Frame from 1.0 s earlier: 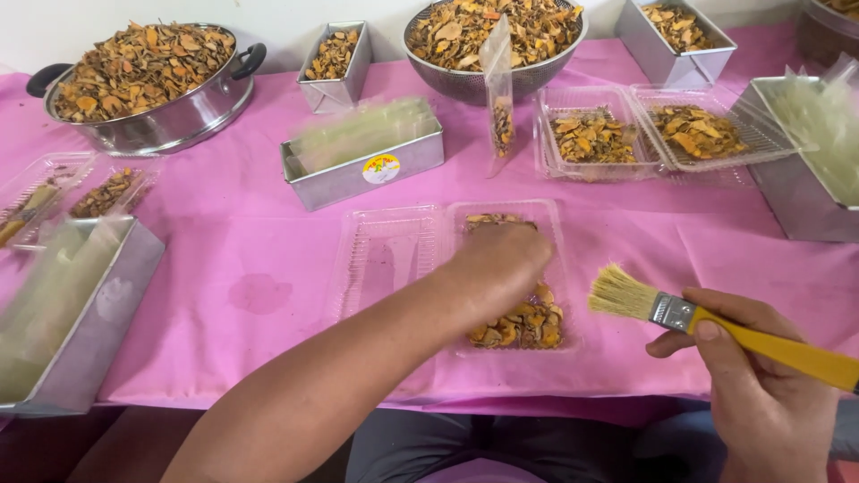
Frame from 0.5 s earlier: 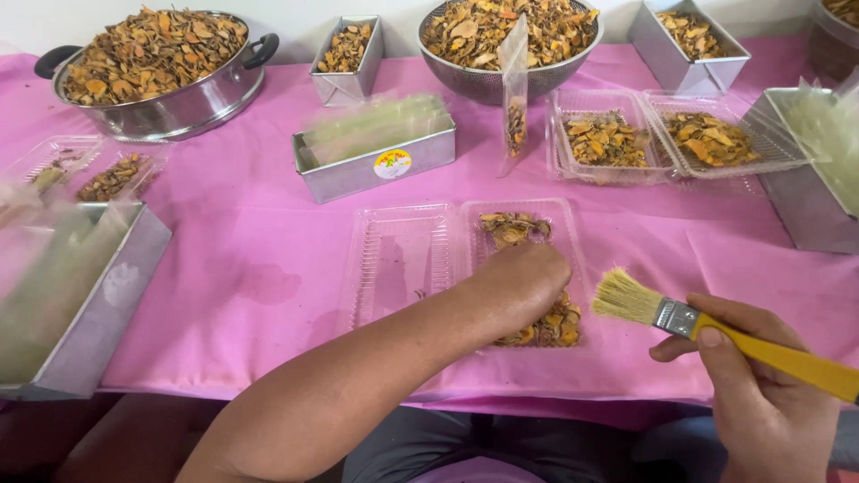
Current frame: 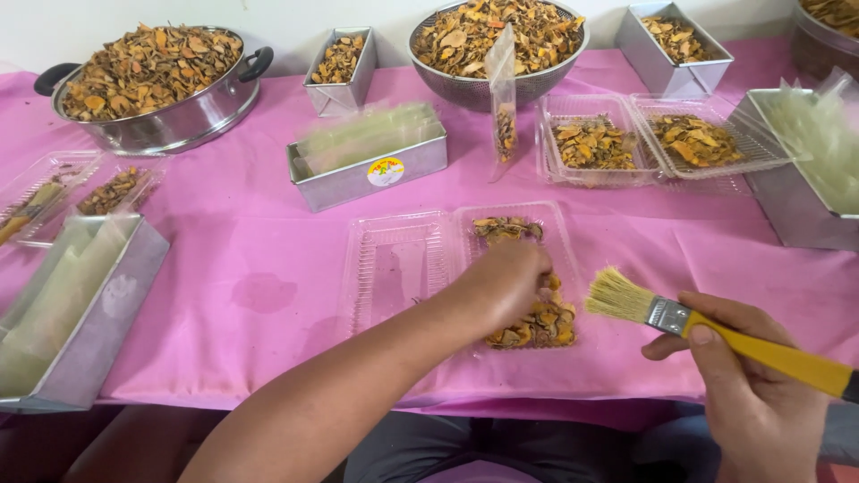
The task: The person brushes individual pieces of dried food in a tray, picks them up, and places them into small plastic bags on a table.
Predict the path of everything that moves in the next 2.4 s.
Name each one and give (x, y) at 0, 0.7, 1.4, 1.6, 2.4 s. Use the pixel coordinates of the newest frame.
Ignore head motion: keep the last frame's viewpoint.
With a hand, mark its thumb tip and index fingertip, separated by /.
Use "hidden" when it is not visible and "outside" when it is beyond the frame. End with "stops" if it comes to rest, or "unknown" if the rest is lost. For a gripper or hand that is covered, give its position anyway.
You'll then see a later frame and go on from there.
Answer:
yellow-handled brush: (715, 331) (685, 307) (724, 320) (722, 321) (697, 321)
orange dried food slice: (552, 282) (526, 278) hidden hidden hidden
left hand: (526, 287)/(534, 302) (520, 283)/(527, 283) (518, 212)/(524, 227) (525, 213)/(524, 236) (521, 310)/(523, 320)
right hand: (693, 327)/(683, 296) (651, 314)/(642, 276) (710, 311)/(705, 286) (709, 313)/(703, 286) (684, 315)/(677, 288)

